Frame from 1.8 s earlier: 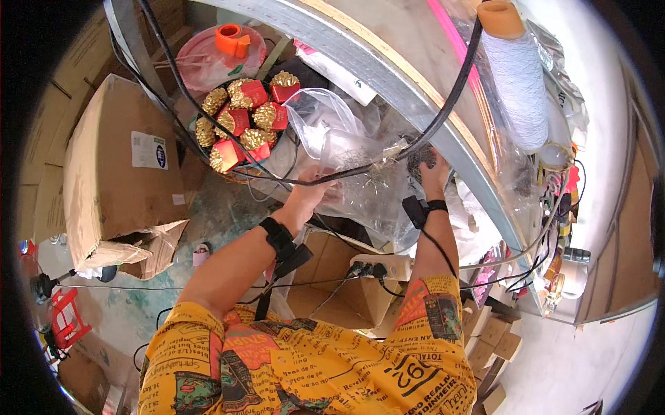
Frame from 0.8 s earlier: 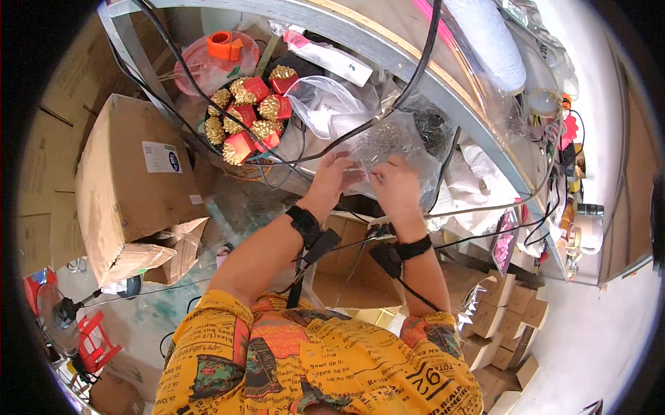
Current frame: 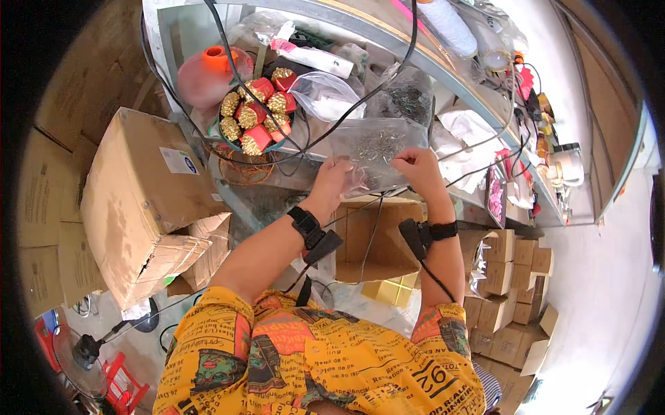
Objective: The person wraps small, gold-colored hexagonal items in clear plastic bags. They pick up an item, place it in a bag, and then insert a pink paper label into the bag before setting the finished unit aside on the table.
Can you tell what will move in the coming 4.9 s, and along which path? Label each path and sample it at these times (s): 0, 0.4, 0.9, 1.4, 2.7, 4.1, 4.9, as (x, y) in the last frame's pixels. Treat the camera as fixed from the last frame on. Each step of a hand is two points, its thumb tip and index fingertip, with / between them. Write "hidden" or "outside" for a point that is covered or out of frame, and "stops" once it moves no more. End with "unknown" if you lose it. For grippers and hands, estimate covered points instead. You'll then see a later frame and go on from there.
clear plastic tray of metal pins: (378, 151) (378, 165) (387, 175) (404, 164) (383, 159) (179, 344) outside
clear plastic scrap: hidden (356, 192) (365, 202) (404, 186) (433, 221) hidden hidden
left hand: (351, 165)/(351, 157) (351, 178)/(354, 171) (362, 189)/(366, 183) (380, 174)/(378, 168) (342, 164)/(344, 159) (178, 358)/(171, 340) outside
right hand: (393, 163)/(395, 164) (365, 202)/(375, 198) (368, 211)/(379, 206) (424, 179)/(425, 178) (448, 226)/(443, 230) (199, 328)/(167, 324) unknown

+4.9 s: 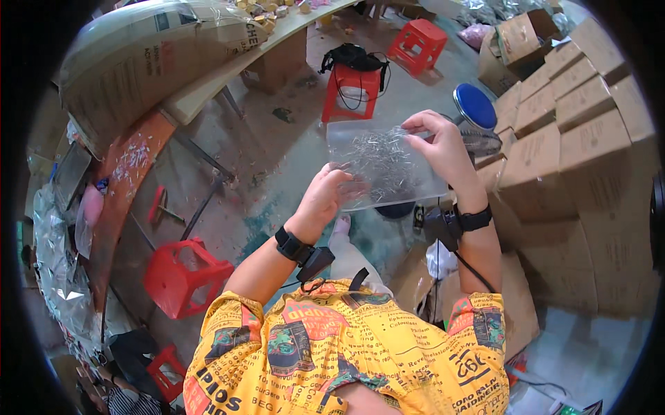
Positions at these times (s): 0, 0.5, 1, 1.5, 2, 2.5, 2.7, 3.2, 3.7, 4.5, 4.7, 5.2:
clear plastic tray of metal pins: (384, 164) (350, 64) (365, 15) (403, 5) outside outside outside outside outside stops
left hand: (348, 175)/(352, 166) (333, 68)/(337, 62) (351, 15)/(355, 12) (395, 7)/(394, 7) (404, 1)/(401, 1) outside outside outside outside outside outside outside
right hand: (409, 139)/(408, 127) (362, 51)/(356, 42) (382, 5)/outside outside outside outside outside (393, 1)/(393, 2) outside outside outside outside

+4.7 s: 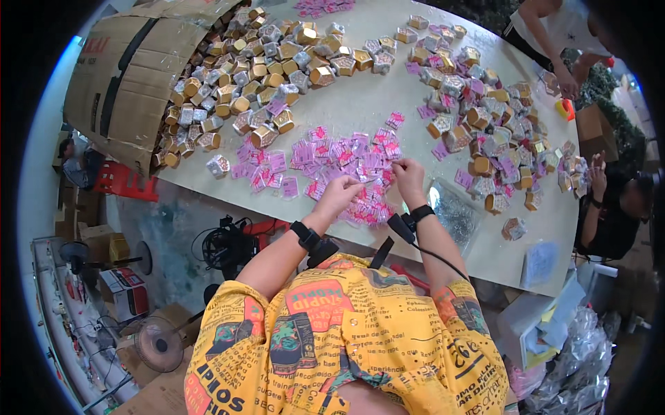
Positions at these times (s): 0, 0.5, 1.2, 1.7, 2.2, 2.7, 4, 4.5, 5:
gold and silver hexagonal ornament: (262, 136) (262, 136) (262, 136) (262, 136) (262, 136) (262, 136) (336, 146) (347, 153) (351, 153)
left hand: (362, 185)/(363, 188) (365, 160)/(364, 152) (366, 177)/(365, 168) (356, 179)/(356, 173) (343, 173)/(344, 176) (323, 164)/(324, 170) (327, 159)/(330, 133) (339, 165)/(342, 140) (342, 164)/(345, 138)
right hand: (394, 164)/(394, 163) (377, 160)/(375, 157) (376, 171)/(371, 168) (370, 174)/(368, 174) (348, 173)/(347, 171) (333, 171)/(333, 167) (362, 152)/(366, 150) (375, 162)/(378, 162) (379, 163)/(381, 161)

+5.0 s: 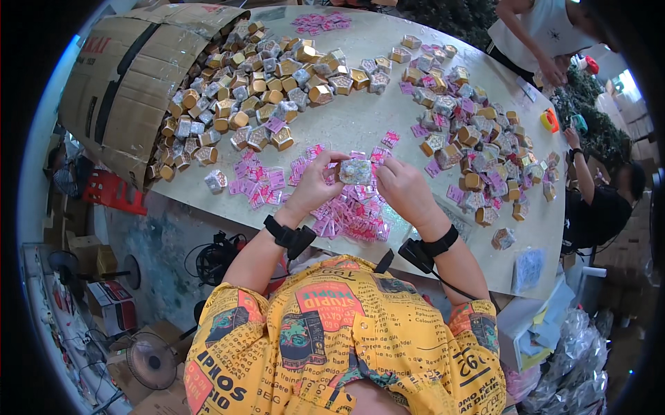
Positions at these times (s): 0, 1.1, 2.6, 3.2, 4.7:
gold and silver hexagonal ornament: (355, 171) (360, 184) (366, 201) (484, 174) hidden
left hand: (347, 181)/(349, 157) (347, 193)/(357, 170) (364, 222)/(371, 197) (399, 185)/(406, 165) (399, 153)/(397, 151)
right hand: (382, 181)/(384, 179) (384, 185)/(387, 184) (381, 210)/(386, 212) (487, 185)/(489, 183) (446, 239)/(447, 238)

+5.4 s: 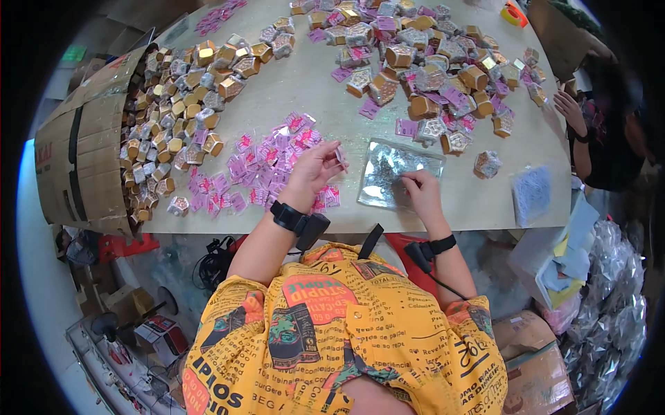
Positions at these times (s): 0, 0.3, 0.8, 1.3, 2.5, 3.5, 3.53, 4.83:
gold and silver hexagonal ornament: (213, 101) (213, 101) (213, 101) (213, 101) (213, 101) (213, 101) (213, 101) (243, 132)
pink paper label: (340, 158) (349, 161) (350, 160) (334, 151) (280, 153) hidden hidden hidden
left hand: (334, 142)/(336, 146) (342, 143)/(345, 146) (343, 143)/(349, 145) (324, 134)/(337, 131) (268, 166)/(268, 160) (245, 142)/(246, 138) (242, 131)/(241, 126) (230, 143)/(216, 126)
right hand: (402, 180)/(402, 177) (402, 177)/(404, 174) (403, 176)/(404, 175) (364, 162)/(364, 158) (294, 154)/(290, 153) (261, 160)/(256, 157) (260, 157)/(256, 154) (233, 135)/(232, 132)

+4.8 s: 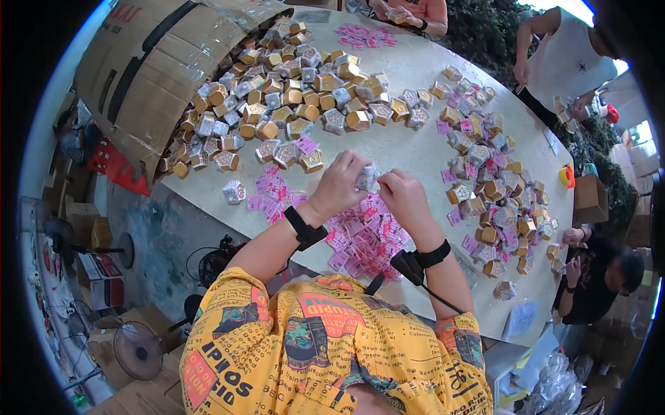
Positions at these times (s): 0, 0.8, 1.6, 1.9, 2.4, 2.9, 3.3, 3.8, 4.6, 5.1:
gold and silver hexagonal ornament: (367, 178) (364, 186) (403, 212) hidden hidden hidden hidden hidden hidden hidden
pink paper label: (306, 144) (306, 144) (306, 144) (329, 160) (373, 193) (420, 232) (444, 267) hidden hidden hidden
left hand: (366, 186)/(368, 164) (362, 191)/(368, 172) (371, 207)/(373, 179) (312, 149)/(308, 146) (346, 166)/(347, 168) (417, 225)/(420, 229) (437, 270)/(445, 265) (445, 268)/(448, 264) (436, 260)/(434, 257) (432, 253)/(427, 253)
right hand: (382, 187)/(382, 183) (377, 193)/(378, 191) (421, 205)/(423, 204) (481, 229)/(483, 222) (437, 276)/(440, 272) (446, 279)/(444, 275) (453, 282)/(452, 279) (448, 273)/(445, 269) (447, 262)/(445, 256) (438, 255)/(432, 247)

